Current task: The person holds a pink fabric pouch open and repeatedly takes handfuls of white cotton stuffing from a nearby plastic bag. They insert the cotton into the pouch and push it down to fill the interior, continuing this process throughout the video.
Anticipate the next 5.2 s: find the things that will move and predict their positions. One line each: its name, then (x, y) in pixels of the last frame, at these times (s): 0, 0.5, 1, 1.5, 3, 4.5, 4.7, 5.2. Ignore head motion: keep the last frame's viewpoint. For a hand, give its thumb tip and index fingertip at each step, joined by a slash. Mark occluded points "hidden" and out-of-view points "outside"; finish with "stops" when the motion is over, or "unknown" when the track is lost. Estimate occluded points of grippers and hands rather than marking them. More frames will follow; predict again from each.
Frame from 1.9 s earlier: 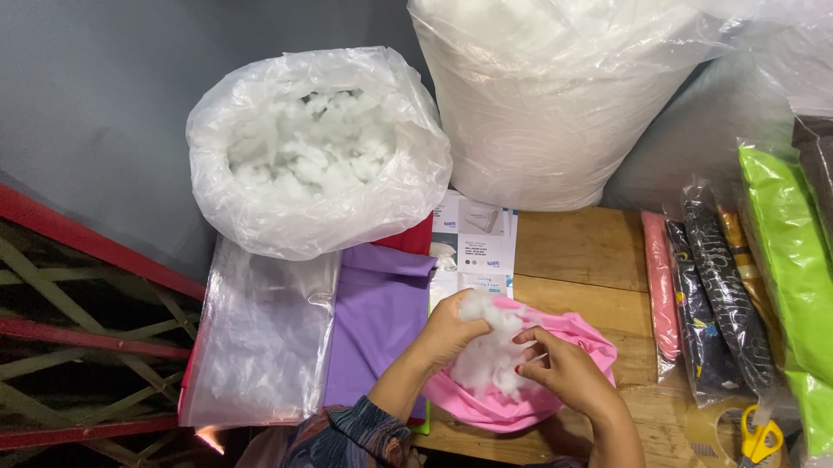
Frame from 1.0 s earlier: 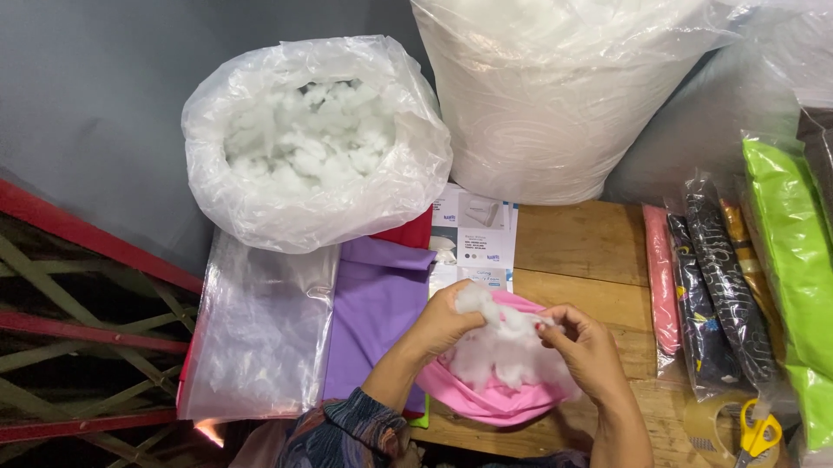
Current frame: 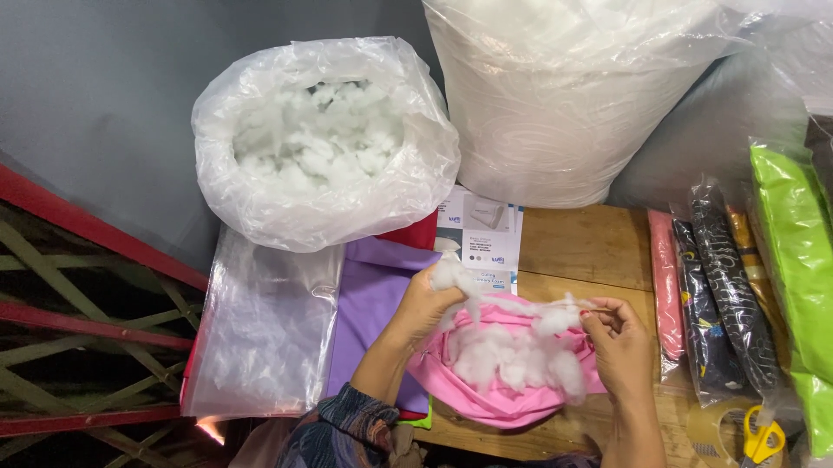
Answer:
white cotton stuffing clump: (510, 346) (510, 348) (536, 361) (534, 354) (505, 342) (521, 350) (518, 346) (500, 347)
left hand: (467, 296)/(465, 281) (455, 281)/(451, 258) (508, 374)/(521, 346) (505, 365)/(514, 339) (487, 301)/(492, 288) (507, 341)/(510, 324) (504, 341)/(502, 310) (488, 303)/(495, 290)
right hand: (584, 316)/(589, 303) (611, 322)/(607, 317) (587, 367)/(579, 374) (560, 391)/(558, 331) (558, 360)/(569, 351) (558, 366)/(548, 360) (527, 386)/(523, 373) (573, 372)/(563, 385)

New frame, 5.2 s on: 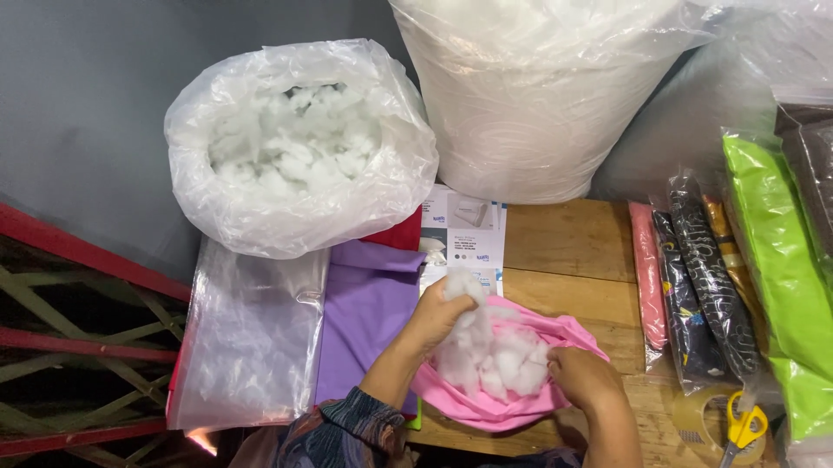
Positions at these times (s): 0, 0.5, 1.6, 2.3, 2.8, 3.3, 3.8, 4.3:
left hand: (473, 301)/(480, 288) (482, 303)/(489, 285) (487, 325)/(488, 305) (482, 323)/(487, 302) (458, 306)/(465, 292) (457, 303)/(463, 279) (474, 315)/(473, 284) (491, 320)/(492, 303)
right hand: (561, 366)/(552, 379) (542, 306)/(535, 303) (589, 320)/(593, 310) (564, 350)/(558, 343) (523, 363)/(516, 325) (463, 353)/(463, 341) (511, 349)/(500, 331) (520, 320)/(517, 318)

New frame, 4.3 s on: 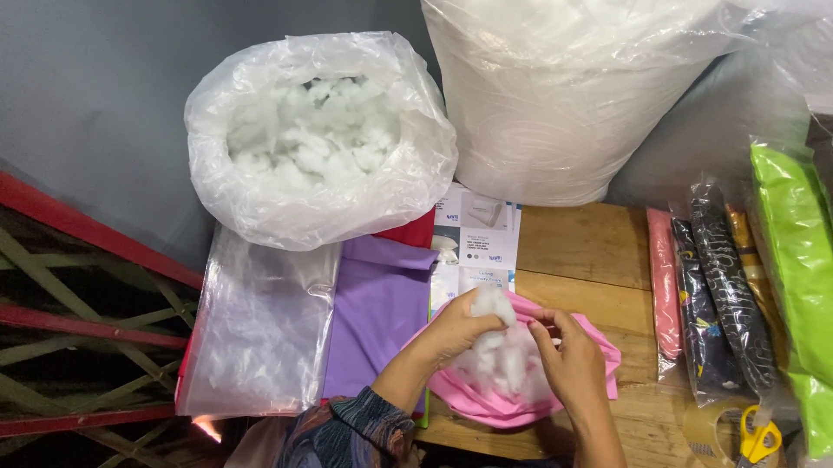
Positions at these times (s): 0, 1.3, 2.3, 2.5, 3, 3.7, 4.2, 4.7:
white cotton stuffing clump: (501, 351) (500, 341) (506, 347) (510, 347) (506, 344) (477, 344) (495, 349) (489, 342)
left hand: (504, 323)/(506, 306) (499, 300)/(498, 298) (489, 313)/(485, 291) (504, 324)/(500, 301) (486, 313)/(481, 295) (465, 294)/(460, 280) (490, 327)/(490, 303) (483, 294)/(471, 273)
right hand: (533, 324)/(530, 322) (524, 334)/(532, 309) (547, 330)/(556, 302) (537, 334)/(544, 302) (541, 324)/(551, 298) (507, 334)/(504, 344) (512, 322)/(509, 305) (516, 323)/(523, 307)

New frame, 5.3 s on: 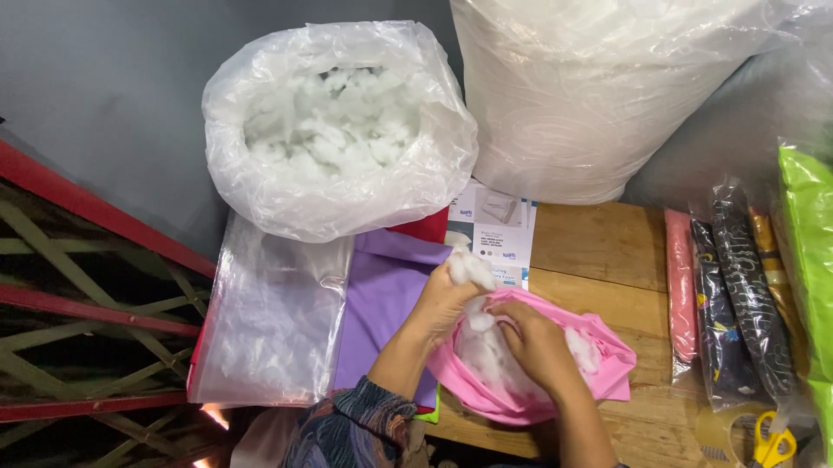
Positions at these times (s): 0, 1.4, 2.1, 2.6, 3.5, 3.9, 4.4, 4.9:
white cotton stuffing clump: (489, 344) (522, 331) (524, 351) (526, 364) (545, 351) (549, 342) (535, 329) (536, 344)
left hand: (492, 293)/(488, 270) (529, 342)/(525, 315) (515, 362)/(514, 334) (516, 383)/(508, 342) (544, 332)/(540, 316) (537, 310)/(533, 314) (527, 299)/(514, 286) (521, 299)/(516, 292)
right hand: (500, 325)/(489, 311) (530, 372)/(529, 353) (577, 387)/(571, 368) (540, 387)/(527, 368) (588, 326)/(587, 317) (604, 330)/(610, 324) (520, 349)/(535, 309) (579, 325)/(587, 313)

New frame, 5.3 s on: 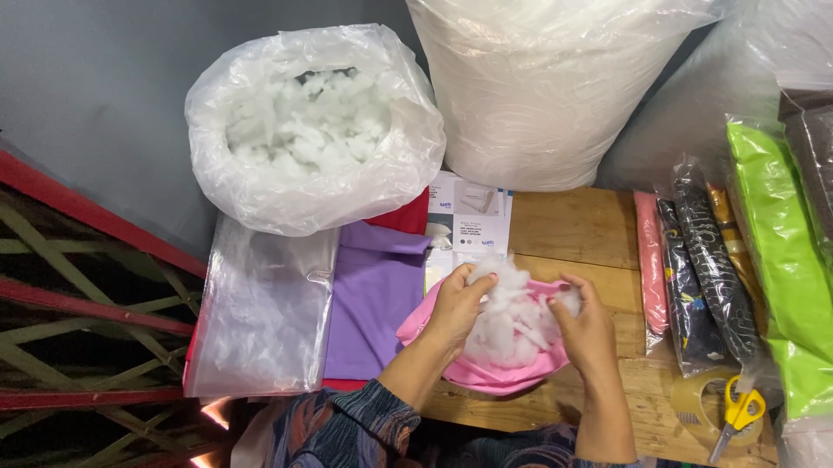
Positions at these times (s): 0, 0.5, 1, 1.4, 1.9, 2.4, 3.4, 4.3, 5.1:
white cotton stuffing clump: (508, 317) (501, 314) (502, 318) (498, 316) (504, 320) (505, 322) (482, 325) (514, 313) (514, 312)
left hand: (495, 277)/(493, 275) (496, 279)/(493, 277) (489, 279)/(489, 277) (497, 287)/(494, 281) (509, 302)/(498, 287) (486, 279)/(476, 288) (481, 279)/(473, 279) (528, 340)/(536, 319) (514, 339)/(519, 339)
right hand: (548, 306)/(561, 275) (524, 333)/(519, 317) (548, 305)/(550, 296) (520, 320)/(521, 329) (516, 307)/(521, 289) (554, 305)/(556, 294) (513, 324)/(510, 300) (583, 309)/(587, 307) (588, 338)/(572, 317)

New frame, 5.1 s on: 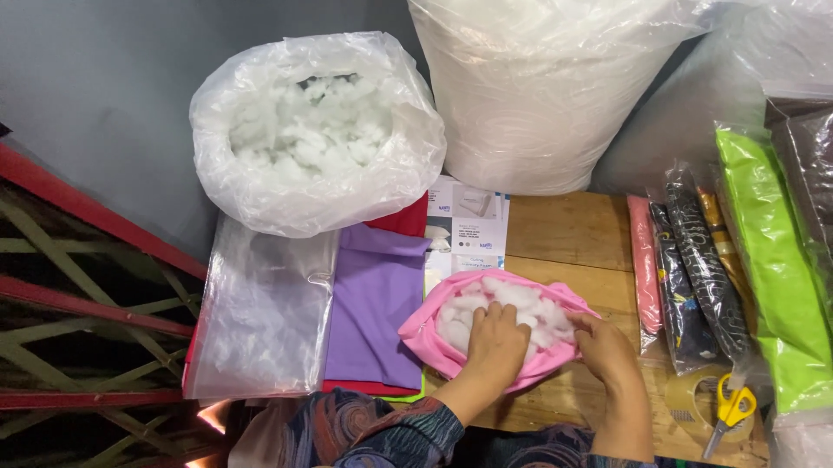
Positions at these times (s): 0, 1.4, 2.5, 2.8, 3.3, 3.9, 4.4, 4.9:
white cotton stuffing clump: (512, 309) (502, 325) (494, 331) stops
small tuft of white cotton: hidden hidden hidden hidden hidden hidden (308, 133) (426, 207)
left hand: (512, 337)/(517, 337) (470, 359)/(488, 321) (442, 312)/(444, 285) (349, 228)/(346, 201) (312, 180)/(295, 161) (263, 157)/(273, 151) (235, 149)/(260, 142) (378, 187)/(409, 186)
right hand: (583, 335)/(567, 316) (520, 363)/(519, 316) (448, 298)/(443, 271) (363, 225)/(350, 192) (356, 180)/(351, 175) (306, 155)/(311, 119) (314, 121)/(315, 113) (428, 193)/(433, 177)

